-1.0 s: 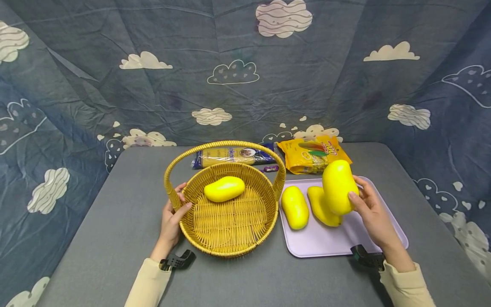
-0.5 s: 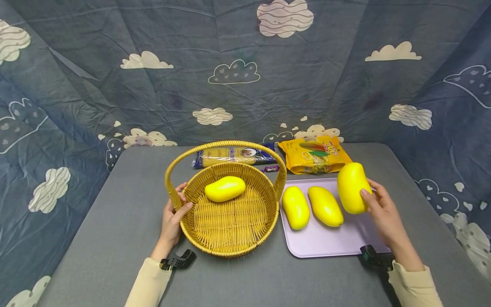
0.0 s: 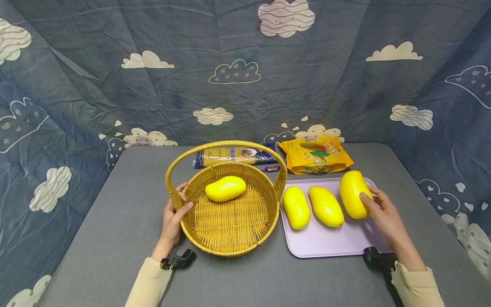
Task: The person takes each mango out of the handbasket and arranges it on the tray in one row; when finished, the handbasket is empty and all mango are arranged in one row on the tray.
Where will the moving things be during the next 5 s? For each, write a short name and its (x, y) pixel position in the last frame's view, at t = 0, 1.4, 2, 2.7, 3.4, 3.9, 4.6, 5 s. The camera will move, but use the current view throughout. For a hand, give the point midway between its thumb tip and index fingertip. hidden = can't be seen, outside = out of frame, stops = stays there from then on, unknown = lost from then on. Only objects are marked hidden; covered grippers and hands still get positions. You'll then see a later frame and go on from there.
yellow mango: (355, 194) (351, 203) stops
right hand: (370, 191) (364, 198) (365, 200) (370, 201) (374, 196) (335, 191) (266, 209) (239, 204)

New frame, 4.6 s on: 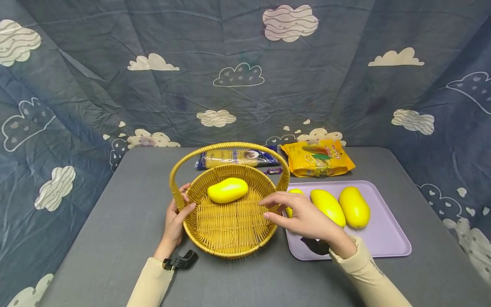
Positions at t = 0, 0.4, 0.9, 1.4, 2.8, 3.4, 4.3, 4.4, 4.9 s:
yellow mango: (228, 190) (228, 190) (228, 190) (227, 192) (229, 200) (231, 207) (224, 197) (224, 197) (233, 199)
right hand: (269, 210) (242, 205) (232, 193) (233, 187) (230, 196) (231, 201) (229, 192) (229, 192) (238, 197)

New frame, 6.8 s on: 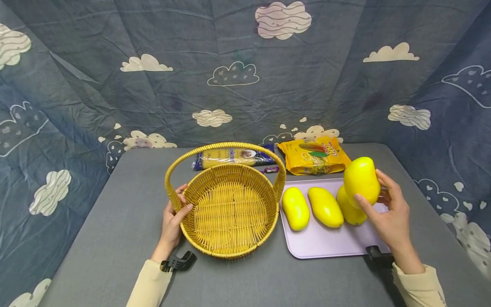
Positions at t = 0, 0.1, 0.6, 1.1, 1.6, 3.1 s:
yellow mango: (362, 182) (367, 182) (382, 189) (381, 198) (377, 201) hidden
right hand: (372, 185) (377, 185) (391, 186) (388, 192) (385, 194) unknown

